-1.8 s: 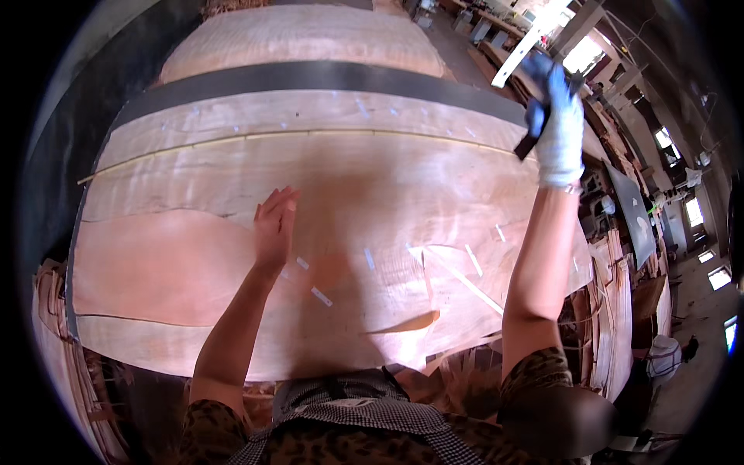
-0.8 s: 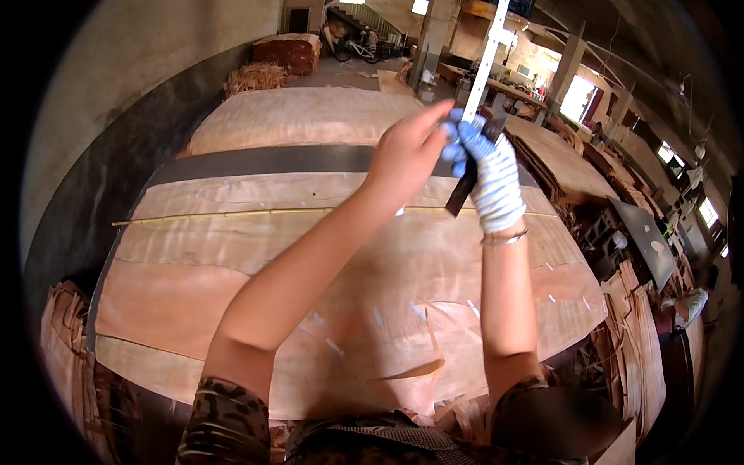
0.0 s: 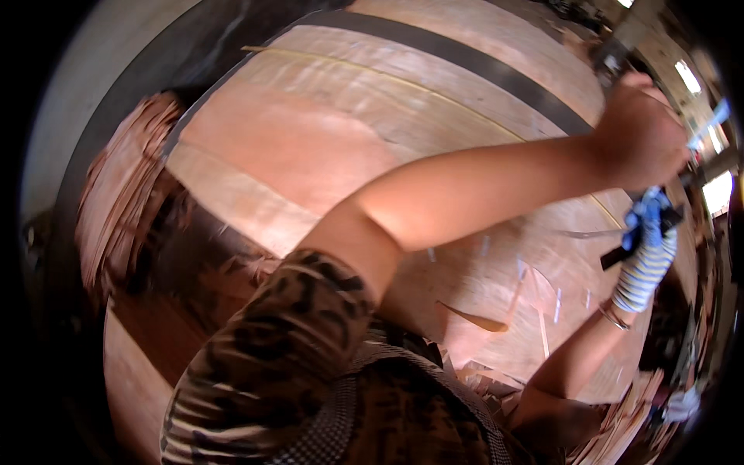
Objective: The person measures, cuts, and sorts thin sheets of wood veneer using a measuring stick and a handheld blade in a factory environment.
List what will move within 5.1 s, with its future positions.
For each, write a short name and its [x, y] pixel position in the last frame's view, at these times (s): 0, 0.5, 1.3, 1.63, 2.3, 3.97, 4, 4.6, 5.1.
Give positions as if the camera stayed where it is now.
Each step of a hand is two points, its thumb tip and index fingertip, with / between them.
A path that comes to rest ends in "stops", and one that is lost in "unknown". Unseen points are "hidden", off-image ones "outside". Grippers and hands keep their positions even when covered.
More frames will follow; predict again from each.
black handheld blade: [620, 252] [636, 246] [237, 211] [201, 188] [171, 183] [203, 169] [207, 170] [264, 207] [313, 238]
white tape strip: [657, 195] [643, 205] [255, 163] [220, 152] [197, 173] [206, 163] [208, 165] [272, 201] [319, 233]
left hand: [676, 153]/[666, 152] [648, 111]/[639, 125] [74, 259]/[80, 248] [146, 202]/[150, 203] [183, 182]/[184, 187] [189, 167]/[197, 157] [189, 167]/[197, 158] [223, 179]/[232, 159] [253, 199]/[271, 190]
right hand: [651, 201]/[648, 191] [634, 232]/[633, 223] [233, 178]/[236, 180] [201, 160]/[203, 163] [179, 171]/[180, 172] [203, 169]/[210, 169] [205, 172]/[211, 171] [259, 202]/[267, 201] [307, 228]/[309, 231]

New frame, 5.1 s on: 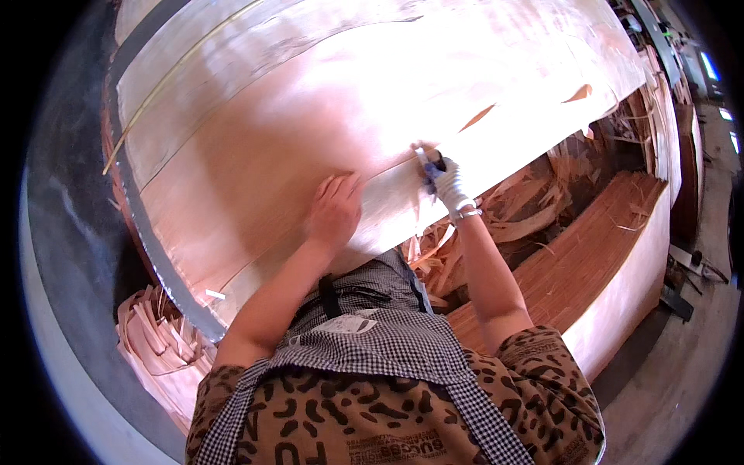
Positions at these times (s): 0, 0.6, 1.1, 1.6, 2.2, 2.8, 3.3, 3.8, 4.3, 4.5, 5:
long bamboo measuring stick: [232, 17] [232, 17] [232, 17] [232, 17] [232, 17] [232, 17] [232, 17] [199, 18] [228, 63] [179, 79] [100, 135]
large taped wood veneer sheet: [372, 76] [372, 76] [372, 76] [372, 76] [372, 76] [372, 76] [372, 76] [372, 76] [372, 76] [372, 76] [362, 36]
black handheld blade: [438, 164] [465, 129] [377, 45] [304, 80] [272, 86] [258, 168] [180, 158] [269, 298] [204, 324] [178, 309] [158, 288]
white tape strip: [422, 157] [448, 123] [360, 39] [272, 85] [248, 131] [229, 178] [153, 177] [149, 188] stops
left hand: [358, 212]/[362, 181] [354, 194]/[357, 181] [345, 57]/[349, 39] [285, 185]/[295, 179] [254, 117]/[251, 93] [220, 217]/[217, 216] [165, 194]/[153, 178] [123, 160]/[115, 148] [175, 312]/[179, 301] [146, 231]/[151, 226] [125, 67]/[123, 61]
right hand: [423, 164]/[423, 164] [451, 131]/[451, 133] [360, 51]/[368, 52] [291, 89]/[299, 94] [262, 94]/[274, 90] [246, 174]/[255, 176] [171, 164]/[182, 152] [263, 294]/[267, 296] [191, 310]/[202, 306] [166, 300]/[175, 292] [142, 285]/[149, 282]

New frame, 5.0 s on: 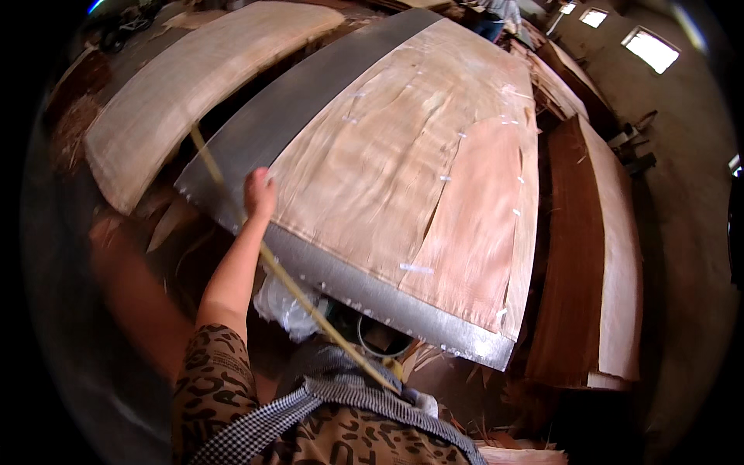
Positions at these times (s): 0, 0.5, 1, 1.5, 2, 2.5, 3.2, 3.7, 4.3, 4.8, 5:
long bamboo measuring stick: [270, 258] [282, 190] [408, 308] [481, 318] [570, 370] [598, 403] hidden hidden hidden [579, 400] [609, 392]
large taped wood veneer sheet: [430, 145] [457, 137] [448, 120] [488, 155] [566, 223] [582, 262] [582, 250] [573, 247] [562, 259] stops
black handheld blade: [473, 340] [437, 351] [399, 361] [516, 356] [596, 393] [608, 410] [623, 394] [618, 386] [607, 382] [604, 375] [608, 382]
long pale streaked veneer strip: hidden hidden hidden hidden hidden hidden [529, 293] [531, 304] [527, 310] [491, 264] [492, 272]
left hand: [271, 180]/[265, 172] [384, 223]/[375, 216] [277, 179]/[286, 182] [365, 238]/[364, 240] [518, 300]/[516, 303] [544, 329]/[539, 331] [516, 354]/[510, 371] [499, 326]/[501, 327] [509, 343]/[509, 342] [457, 332]/[474, 336] [509, 343]/[515, 352]
right hand: [397, 405]/[403, 395] [371, 403]/[373, 399] [386, 350]/[387, 358] [508, 351]/[497, 354] [593, 387]/[588, 390] [604, 406]/[602, 406] [618, 386]/[619, 386] [613, 380]/[614, 379] [603, 377]/[603, 376] [599, 371]/[598, 371] [624, 363]/[621, 366]

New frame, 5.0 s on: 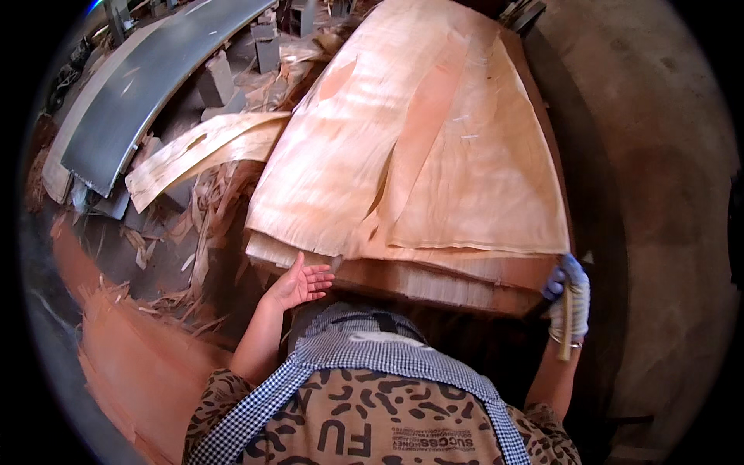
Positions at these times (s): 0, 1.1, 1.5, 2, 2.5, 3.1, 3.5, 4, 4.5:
long bamboo measuring stick: [567, 314] hidden hidden hidden hidden [520, 329] [519, 331] [486, 342] [528, 297]
large taped wood veneer sheet: [418, 128] [436, 110] [439, 112] [420, 132] [410, 154] [414, 190] [418, 183] [436, 136] [452, 124]
black handheld blade: [543, 305] [553, 293] [559, 290] [547, 294] [542, 289] [530, 295] [529, 301] [529, 310] [528, 319]
long pale streaked veneer strip: [209, 145] [250, 162] stops
left hand: [299, 254]/[327, 270] [255, 211]/[266, 210] [264, 208]/[271, 206] [269, 218]/[276, 220] [275, 227]/[278, 232] [269, 223]/[270, 231] [261, 223]/[262, 232] [317, 229]/[317, 224] [346, 248]/[344, 233]
right hand: [570, 256]/[565, 262] [542, 290]/[542, 291] [548, 284]/[549, 284] [540, 291]/[543, 286] [536, 288]/[539, 283] [525, 294]/[530, 289] [524, 297]/[529, 291] [458, 416]/[465, 411] [521, 314]/[526, 315]

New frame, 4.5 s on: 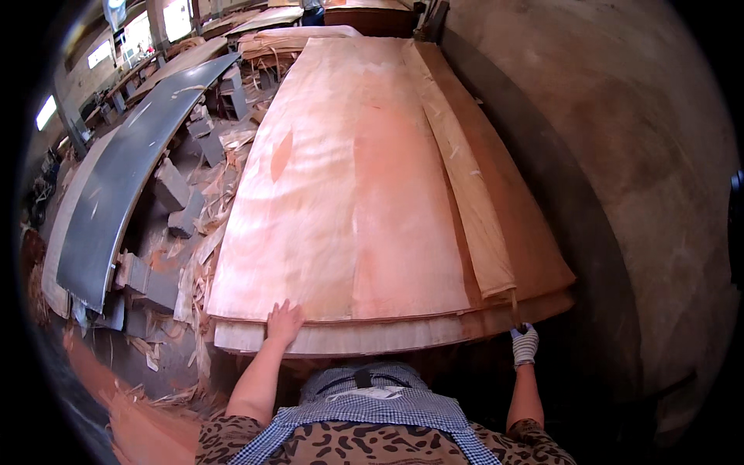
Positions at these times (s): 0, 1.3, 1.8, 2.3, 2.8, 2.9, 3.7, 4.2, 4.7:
long bamboo measuring stick: [515, 307] [419, 191] [360, 187] [418, 223] [409, 229] [400, 233] [394, 199] [354, 191] [310, 200]
black handheld blade: [522, 329] [463, 378] hidden hidden hidden hidden hidden hidden hidden
small veneer scrap: hidden hidden hidden hidden hidden hidden [344, 15] [339, 102] [339, 102]
left hand: [303, 321]/[298, 307] [294, 305]/[287, 285] [253, 311]/[242, 293] [443, 339]/[439, 329] [434, 382]/[433, 384] [432, 402]/[432, 405] [360, 342]/[367, 338] [259, 374]/[265, 374] [250, 371]/[256, 370]
right hand: [512, 328]/[519, 326] [449, 377]/[451, 377] [419, 426]/[425, 425] outside outside outside/[434, 464] [418, 363]/[421, 362] [362, 384]/[373, 383] [329, 399]/[338, 395]

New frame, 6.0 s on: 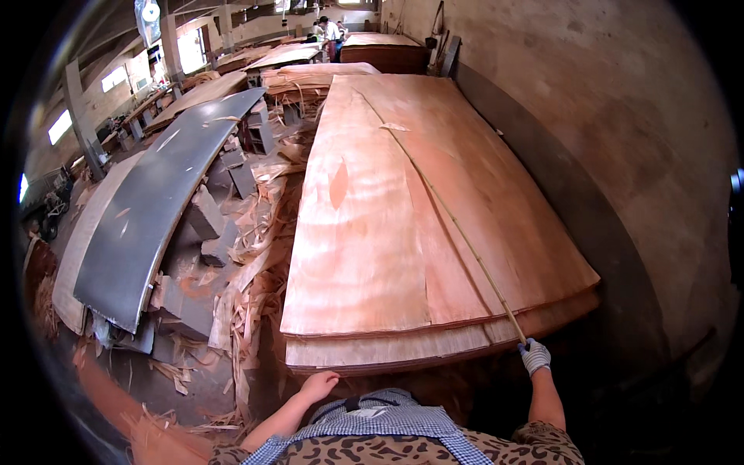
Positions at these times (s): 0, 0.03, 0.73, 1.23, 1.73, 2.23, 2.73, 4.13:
long bamboo measuring stick: [428, 184] [427, 183] [424, 183] [297, 203] [333, 187] [281, 206] [166, 206] [283, 273]
black handheld blade: hidden hidden hidden [419, 326] [377, 280] [321, 303] hidden hidden
small veneer scrap: [393, 127] [394, 127] [298, 143] [233, 160] hidden hidden hidden hidden
left hand: [337, 381]/[337, 377] [337, 381]/[337, 377] [335, 389]/[334, 385] [316, 398]/[315, 392] [269, 428]/[270, 424] [210, 425]/[213, 422] [169, 348]/[166, 339] [237, 347]/[234, 341]
right hand: [518, 346]/[525, 347] [517, 346]/[524, 347] [495, 342]/[503, 341] [403, 331]/[410, 329] [363, 287]/[370, 289] [311, 302]/[315, 307] [172, 284]/[175, 286] [291, 258]/[301, 251]

